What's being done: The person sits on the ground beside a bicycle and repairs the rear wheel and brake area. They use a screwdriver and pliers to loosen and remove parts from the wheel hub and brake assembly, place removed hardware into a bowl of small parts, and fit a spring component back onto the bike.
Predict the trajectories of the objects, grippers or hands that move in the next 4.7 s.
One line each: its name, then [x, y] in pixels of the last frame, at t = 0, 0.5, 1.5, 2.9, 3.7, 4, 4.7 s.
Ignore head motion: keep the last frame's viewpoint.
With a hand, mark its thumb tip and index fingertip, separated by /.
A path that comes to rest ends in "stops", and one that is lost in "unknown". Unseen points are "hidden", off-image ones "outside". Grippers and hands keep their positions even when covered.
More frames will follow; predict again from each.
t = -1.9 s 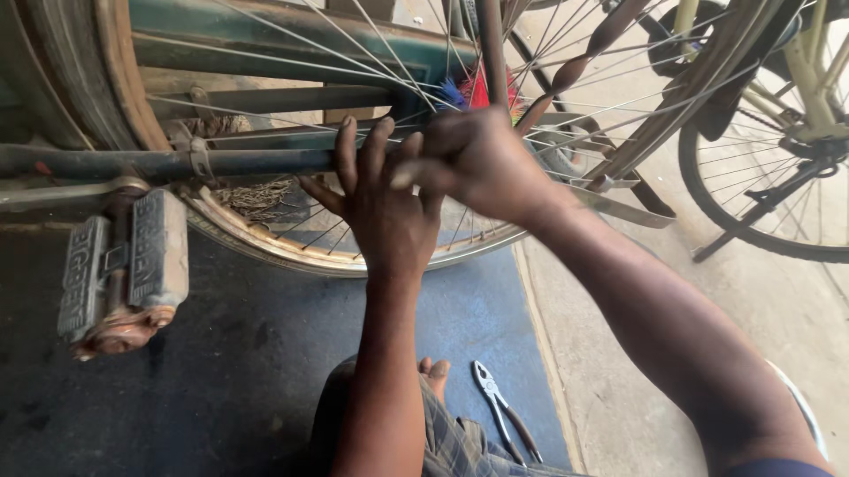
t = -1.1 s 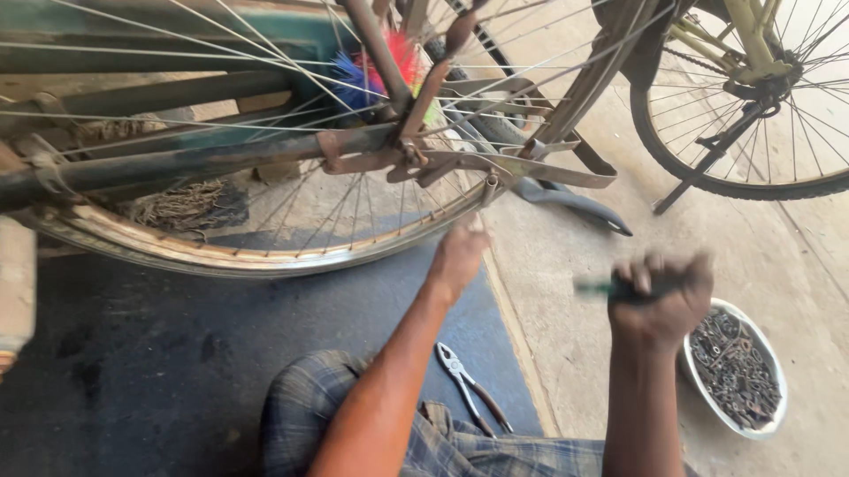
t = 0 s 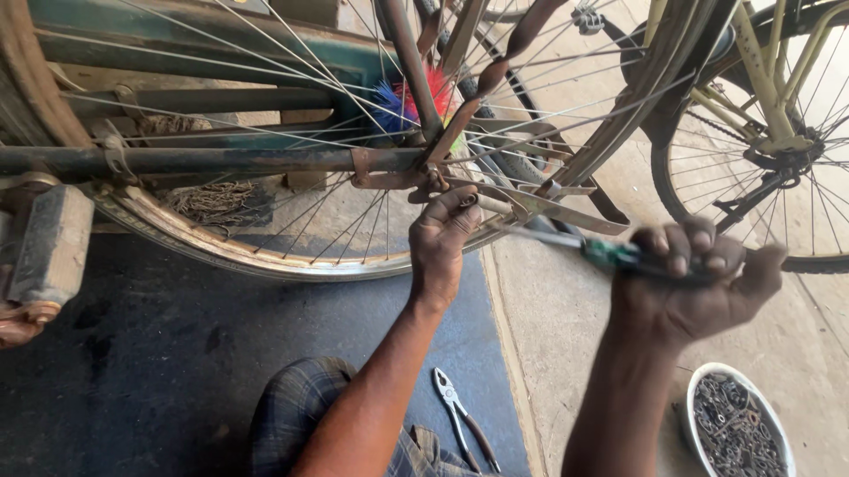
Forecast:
green-handled screwdriver: [597, 250] [550, 238] [527, 194] hidden hidden hidden hidden
metal coil spring: [494, 204] [497, 205] [498, 201] [524, 211] stops
left hand: [472, 210]/[472, 191] [476, 207]/[478, 192] [473, 200]/[481, 195] [406, 169]/[394, 156] [525, 197]/[537, 67] [493, 217]/[517, 158] [474, 247]/[487, 115]
right hand: [792, 245]/[719, 264] [709, 265]/[644, 272] [680, 159]/[617, 211] [486, 122]/[484, 137] [483, 121]/[475, 136] [465, 151]/[466, 167] [437, 194]/[448, 198]

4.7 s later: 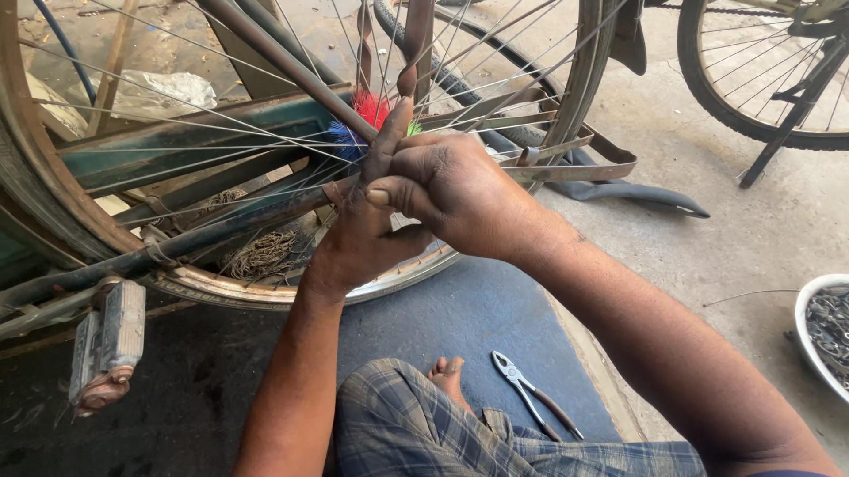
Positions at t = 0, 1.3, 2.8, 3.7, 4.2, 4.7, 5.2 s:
green-handled screwdriver: hidden [448, 198] [325, 203] [512, 334] [516, 336] [500, 338] [517, 334]
steel pliers with brown grips: [529, 391] [508, 379] [461, 227] [490, 397] [507, 405] stops
metal coil spring: [440, 187] [440, 187] [440, 187] [440, 187] [440, 187] [480, 242] [520, 296]
left hand: [442, 229]/[402, 110] [459, 185]/[432, 180] [250, 148]/[270, 166] [461, 264]/[438, 277] [506, 284]/[472, 296] [515, 301]/[493, 302] [528, 292]/[533, 292]
right hand: [373, 196]/[394, 194] [488, 397]/[510, 366] [437, 268]/[443, 240] [488, 430]/[503, 409] [660, 333]/[656, 329] [595, 320]/[595, 314] [525, 314]/[527, 300]

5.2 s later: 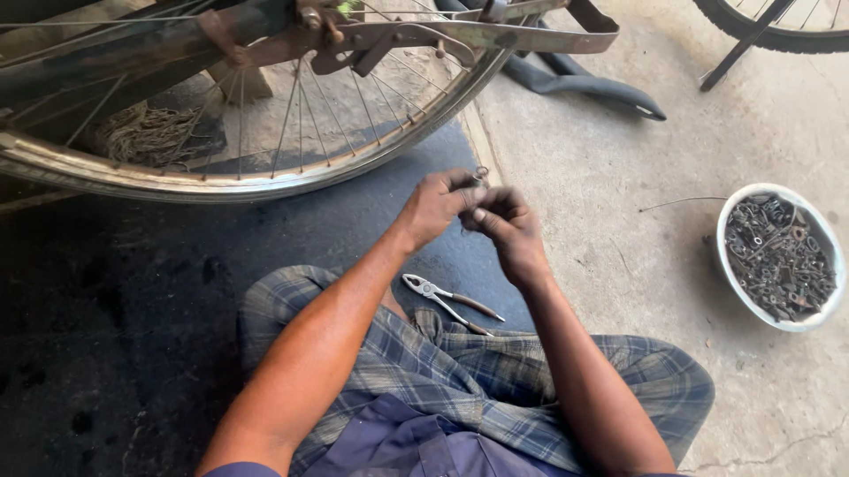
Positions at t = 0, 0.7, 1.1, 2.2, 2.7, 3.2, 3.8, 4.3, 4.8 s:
green-handled screwdriver: [464, 232] [494, 222] stops
steel pliers with brown grips: [448, 301] [486, 241] [481, 218] [472, 211] [470, 216] [468, 217] [467, 218] [476, 212] [474, 211]
metal coil spring: [478, 182] [443, 169] [463, 187] [447, 192] [458, 185] hidden hidden hidden [461, 188]
left hand: [479, 191]/[484, 192] [449, 169]/[449, 150] [468, 192]/[468, 171] [473, 192]/[453, 189] [482, 207]/[450, 185] [482, 211]/[457, 194] [468, 210]/[444, 210] [465, 200]/[454, 191] [465, 196]/[461, 180]
right hand: [474, 215]/[477, 201] [483, 245]/[475, 240] [469, 266]/[473, 225] [476, 228]/[490, 212] [456, 253]/[459, 239] [452, 247]/[463, 227] [478, 234]/[486, 223] [469, 241]/[478, 230] [457, 246]/[466, 230]

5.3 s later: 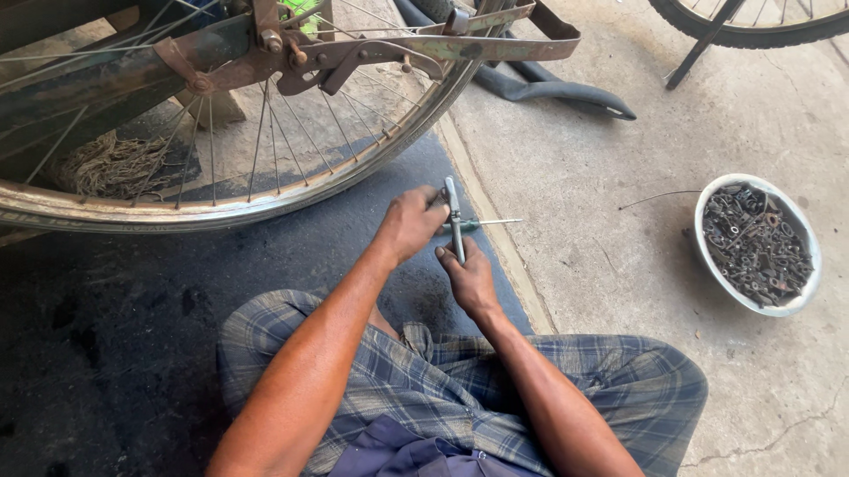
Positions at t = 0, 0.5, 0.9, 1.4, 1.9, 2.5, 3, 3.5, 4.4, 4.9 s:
green-handled screwdriver: [471, 225] [471, 225] [471, 225] [471, 225] [479, 260] [489, 268] [468, 220] [470, 218] [405, 205] [232, 83]
steel pliers with brown grips: [455, 223] [462, 216] [454, 232] [454, 291] stops
metal coil spring: [438, 197] [432, 197] [428, 197] [409, 161] [403, 146] [374, 68] [379, 64] [377, 74] [382, 51] [391, 51]
left hand: [445, 207]/[444, 208] [452, 205]/[423, 205] [446, 213]/[422, 199] [416, 169]/[412, 154] [389, 137]/[393, 104] [363, 78]/[348, 56] [366, 81]/[351, 65] [361, 87]/[350, 72] [362, 64]/[351, 55] [372, 68]/[357, 49]
right hand: [439, 249]/[448, 252] [480, 236]/[479, 215] [451, 270]/[450, 253] [443, 250]/[462, 218] [458, 243]/[473, 231] [459, 246]/[470, 235] [457, 243]/[467, 231] [456, 241]/[465, 230] [469, 217]/[468, 201] [437, 140]/[443, 106]

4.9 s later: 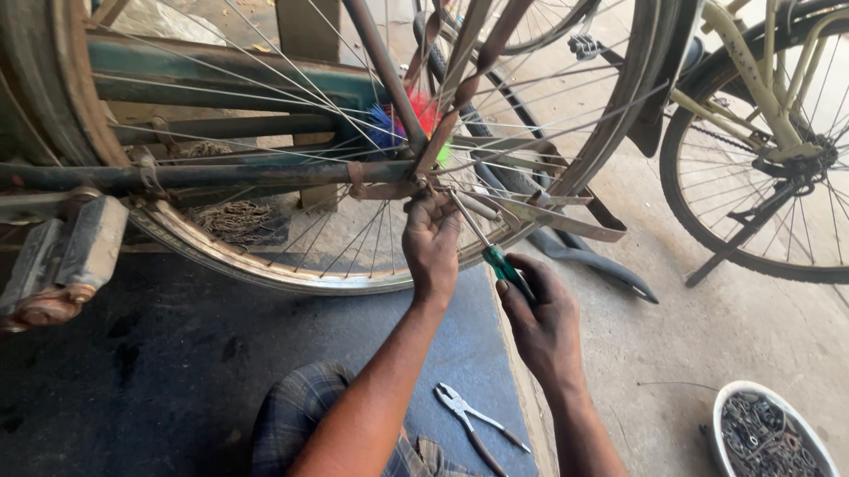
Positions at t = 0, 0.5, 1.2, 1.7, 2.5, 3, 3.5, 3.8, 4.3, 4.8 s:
green-handled screwdriver: [495, 257] [498, 239] [514, 201] [503, 181] [520, 207] [533, 204] [532, 205] [533, 193] [528, 186] [511, 175]
left hand: [458, 214]/[451, 199] [473, 216]/[464, 196] [488, 208]/[482, 197] [496, 215]/[492, 196] [496, 209]/[486, 207] [492, 205]/[485, 203] [490, 203]/[486, 206] [489, 201]/[486, 200] [486, 195]/[484, 201] [488, 194]/[486, 194]
right hand: [501, 283]/[511, 258] [513, 262]/[513, 232] [542, 218]/[525, 191] [594, 152]/[564, 159] [617, 202]/[585, 202] [636, 189]/[602, 197] [627, 196]/[593, 202] [626, 167]/[592, 182] [611, 154]/[586, 174] [585, 137]/[571, 161]

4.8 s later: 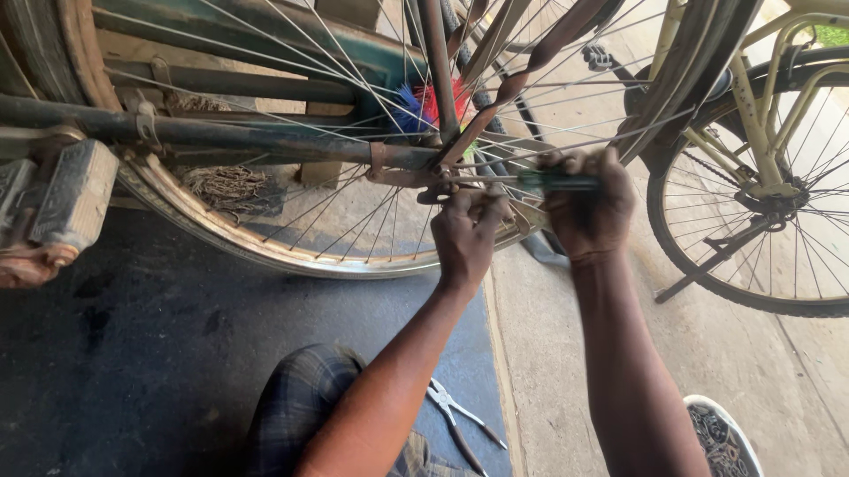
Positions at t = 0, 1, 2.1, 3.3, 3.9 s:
green-handled screwdriver: [531, 180] [488, 171] [554, 407] hidden hidden
metal coil spring: [500, 204] [489, 202] hidden [354, 266] [449, 224]
left hand: [503, 196]/[499, 195] [422, 157]/[398, 111] [431, 241]/[419, 226] [348, 272]/[348, 253] [437, 240]/[450, 231]
right hand: [609, 153]/[592, 174] [535, 123]/[537, 156] [571, 361]/[561, 375] [447, 401]/[453, 400] [454, 402]/[458, 397]

